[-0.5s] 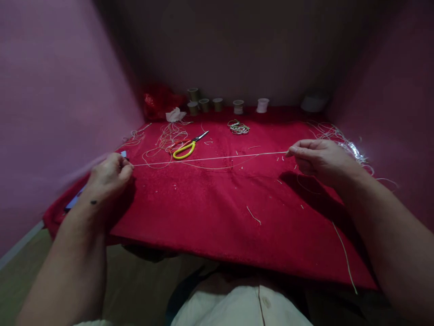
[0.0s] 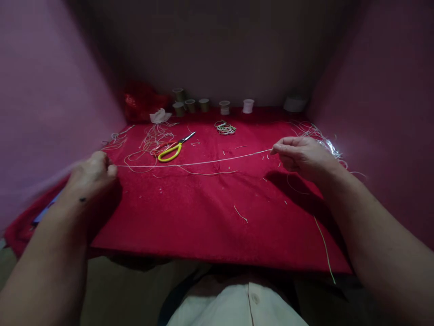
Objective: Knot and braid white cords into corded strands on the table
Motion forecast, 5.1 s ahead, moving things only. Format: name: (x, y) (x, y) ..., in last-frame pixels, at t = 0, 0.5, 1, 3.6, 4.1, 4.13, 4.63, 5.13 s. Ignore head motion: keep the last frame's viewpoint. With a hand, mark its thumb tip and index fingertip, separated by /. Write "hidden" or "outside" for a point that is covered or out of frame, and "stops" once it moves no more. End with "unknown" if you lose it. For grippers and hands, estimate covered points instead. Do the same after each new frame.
white cord: (193, 164) (258, 146) (266, 104) (236, 171) (233, 157) (233, 157) (238, 162) (254, 183)
off-white cord: (203, 174) (203, 174) (203, 174) (203, 174) (203, 174) (203, 174) (203, 174) (221, 180)
left hand: (118, 166)/(117, 172) (259, 155)/(259, 144) (245, 69)/(240, 86) (149, 173)/(148, 177) unknown
right hand: (272, 147)/(276, 153) (265, 134)/(272, 147) (298, 146)/(296, 156) unknown

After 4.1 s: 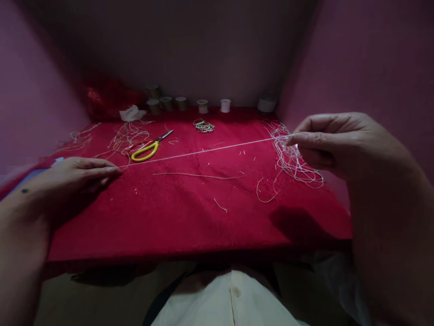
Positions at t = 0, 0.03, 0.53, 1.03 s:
white cord: (207, 151) (206, 151) (212, 157) (227, 175)

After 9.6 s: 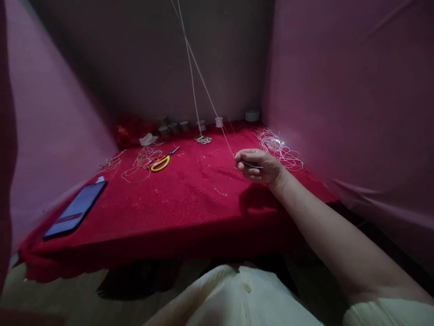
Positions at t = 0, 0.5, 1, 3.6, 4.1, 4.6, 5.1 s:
white cord: (205, 89) (198, 91) (188, 94) (199, 24) outside (191, 37) (203, 144)
off-white cord: hidden hidden hidden hidden hidden (184, 236) (194, 168)
right hand: (241, 156)/(237, 159) (238, 165)/(235, 164) (203, 73)/(198, 64) (219, 62)/(215, 61) (217, 35)/(211, 45) (209, 88)/(206, 95) (205, 149)/(203, 144)

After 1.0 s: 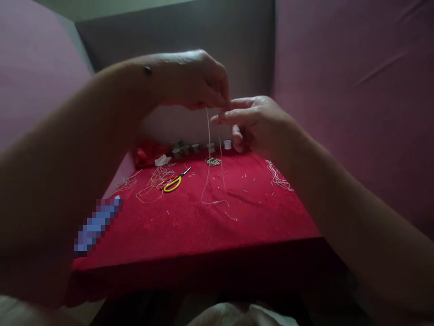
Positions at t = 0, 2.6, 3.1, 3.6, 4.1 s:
white cord: (209, 131) (222, 88) (217, 78) (218, 101) (216, 169)
off-white cord: hidden hidden hidden (205, 267) (208, 191)
right hand: (222, 118)/(219, 112) (236, 110)/(233, 110) (237, 98)/(233, 106) (231, 135)/(230, 143) (219, 173)/(216, 168)

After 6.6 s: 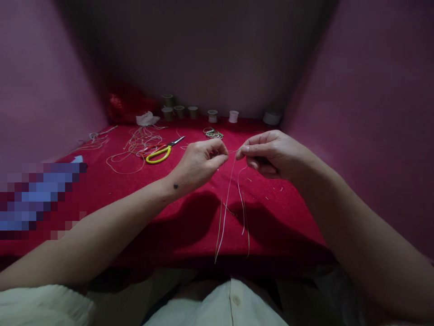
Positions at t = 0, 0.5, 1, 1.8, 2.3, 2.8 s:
off-white cord: (231, 151) (230, 151) (247, 218) hidden hidden hidden
left hand: (225, 157)/(227, 162) (221, 157)/(223, 161) (236, 164)/(244, 154) unknown

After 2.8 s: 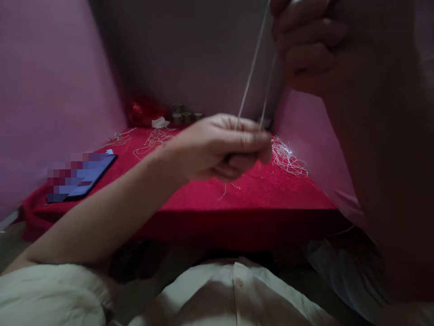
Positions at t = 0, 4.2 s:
white cord: (252, 68) (231, 170)
right hand: outside/(284, 5) (231, 150)/(230, 157)

